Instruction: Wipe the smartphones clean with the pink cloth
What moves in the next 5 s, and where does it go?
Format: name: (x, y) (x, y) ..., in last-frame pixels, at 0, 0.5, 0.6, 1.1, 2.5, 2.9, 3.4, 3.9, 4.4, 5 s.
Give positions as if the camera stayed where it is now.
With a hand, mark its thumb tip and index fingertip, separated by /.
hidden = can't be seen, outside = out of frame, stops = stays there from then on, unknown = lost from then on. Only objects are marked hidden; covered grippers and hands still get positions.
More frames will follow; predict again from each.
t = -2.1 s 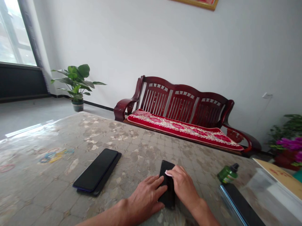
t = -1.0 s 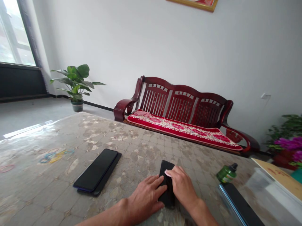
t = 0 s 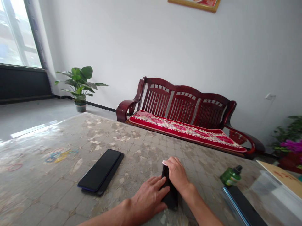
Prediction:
rose-gold smartphone with black screen: (169, 185) (170, 184) (170, 184) (169, 184) (169, 184) (168, 187) (166, 176) (163, 172) stops
small pink cloth: (165, 163) (167, 165) (168, 166) (171, 166) (175, 163) (173, 165) (181, 159) (161, 169) (166, 165) (167, 163)
left hand: (167, 210)/(171, 191) (166, 208)/(171, 191) (166, 208)/(171, 191) (166, 207)/(171, 190) (166, 197)/(170, 184) (172, 217)/(169, 187) (160, 185)/(166, 180) (158, 177)/(162, 176) (157, 176)/(161, 174) (156, 174)/(160, 172)
right hand: (169, 165)/(163, 164) (172, 169)/(164, 168) (172, 168)/(165, 168) (175, 170)/(168, 168) (176, 165)/(171, 162) (175, 167)/(170, 163) (183, 161)/(178, 157) (168, 172)/(161, 166) (171, 169)/(164, 162) (173, 167)/(166, 161)

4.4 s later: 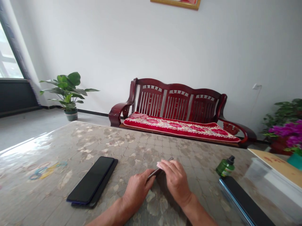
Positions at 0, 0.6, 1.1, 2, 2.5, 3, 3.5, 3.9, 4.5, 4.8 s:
rose-gold smartphone with black screen: (156, 174) (156, 172) (157, 171) (159, 170) (156, 175) (156, 174) (155, 170) (151, 168) (154, 176) (153, 179)
small pink cloth: (160, 165) (161, 164) (174, 157) (175, 152) (159, 162) (163, 159) (167, 163) (163, 172) (163, 167) (160, 169)
left hand: (153, 178)/(157, 175) (152, 176)/(155, 173) (151, 174)/(154, 173) (152, 175)/(152, 178) (155, 174)/(153, 180) (154, 174)/(154, 175) (152, 172)/(153, 171) (149, 168)/(149, 167) (151, 169)/(151, 166) (151, 170)/(152, 168)
right hand: (166, 169)/(158, 163) (168, 166)/(160, 161) (174, 159)/(171, 154) (178, 156)/(172, 151) (167, 166)/(160, 159) (169, 163)/(161, 156) (166, 163)/(161, 156) (162, 172)/(155, 170) (164, 168)/(159, 163) (163, 171)/(157, 165)

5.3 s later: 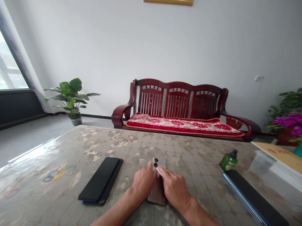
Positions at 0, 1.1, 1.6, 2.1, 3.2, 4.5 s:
small pink cloth: (159, 171) (158, 174) (158, 174) (157, 174) (160, 172) (158, 163)
right hand: (165, 176)/(157, 170) (163, 178)/(157, 175) (162, 178)/(157, 176) (162, 178)/(158, 177) (164, 172)/(158, 173) (160, 163)/(157, 165)

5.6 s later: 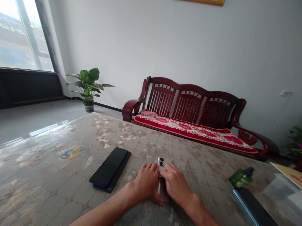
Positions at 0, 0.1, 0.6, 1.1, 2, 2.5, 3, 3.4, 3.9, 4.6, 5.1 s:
small pink cloth: (161, 174) (160, 180) (160, 184) (162, 179) (163, 178) (162, 188) (161, 182) (164, 173) (163, 173) (166, 161) (164, 167)
right hand: (164, 174)/(159, 179) (164, 179)/(159, 185) (164, 183)/(158, 187) (167, 180)/(160, 185) (168, 179)/(160, 182) (166, 188)/(159, 194) (165, 183)/(159, 187) (168, 172)/(162, 175) (167, 173)/(161, 176) (167, 160)/(164, 161) (169, 168)/(162, 168)

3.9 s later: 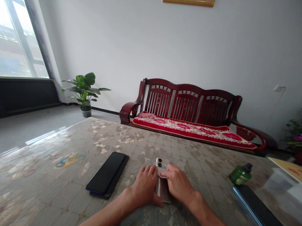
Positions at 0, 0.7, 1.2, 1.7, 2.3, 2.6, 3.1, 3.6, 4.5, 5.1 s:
small pink cloth: (162, 175) (165, 163) (163, 169) (162, 172) (160, 173) (159, 182) (159, 192) (162, 190) (173, 173) (167, 176)
left hand: (162, 210)/(160, 173) (162, 209)/(160, 173) (162, 209)/(160, 173) (162, 209)/(161, 173) (161, 208)/(160, 173) (161, 208)/(161, 173) (160, 202)/(159, 171) (159, 207)/(160, 176) (160, 192)/(163, 179) (159, 192)/(162, 180)
right hand: (166, 175)/(160, 179) (166, 162)/(163, 163) (168, 170)/(161, 171) (165, 173)/(160, 176) (163, 175)/(158, 179) (161, 184)/(158, 188) (162, 195)/(159, 201) (163, 190)/(160, 193) (170, 172)/(169, 171) (167, 177)/(164, 173)

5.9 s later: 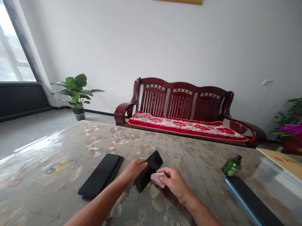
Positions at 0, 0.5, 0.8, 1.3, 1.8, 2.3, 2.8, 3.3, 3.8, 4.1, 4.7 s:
rose-gold smartphone with black screen: (149, 171) (157, 167) (159, 168) (167, 175) (181, 162) (247, 191) (256, 200) (254, 201) (252, 202) (260, 205) (260, 205)
small pink cloth: (158, 179) (166, 176) (168, 174) (168, 174) (168, 174) (168, 174) (168, 174) (168, 174) (168, 174) (168, 174) (164, 175)
left hand: (151, 163)/(149, 169) (156, 161)/(157, 164) (158, 165)/(161, 162) (172, 191)/(172, 167) (159, 177)/(164, 169) (159, 178)/(165, 175) (160, 179)/(165, 178) (159, 179)/(165, 179) (158, 176)/(164, 179) (155, 175)/(160, 175) (153, 176)/(160, 176)
right hand: (159, 179)/(156, 175) (167, 167)/(165, 163) (168, 160)/(166, 154) (161, 170)/(164, 156) (175, 165)/(176, 146) (242, 189)/(241, 168) (251, 198)/(249, 178) (247, 199)/(245, 180) (240, 193)/(241, 177) (194, 177)/(186, 173) (168, 174)/(160, 172)

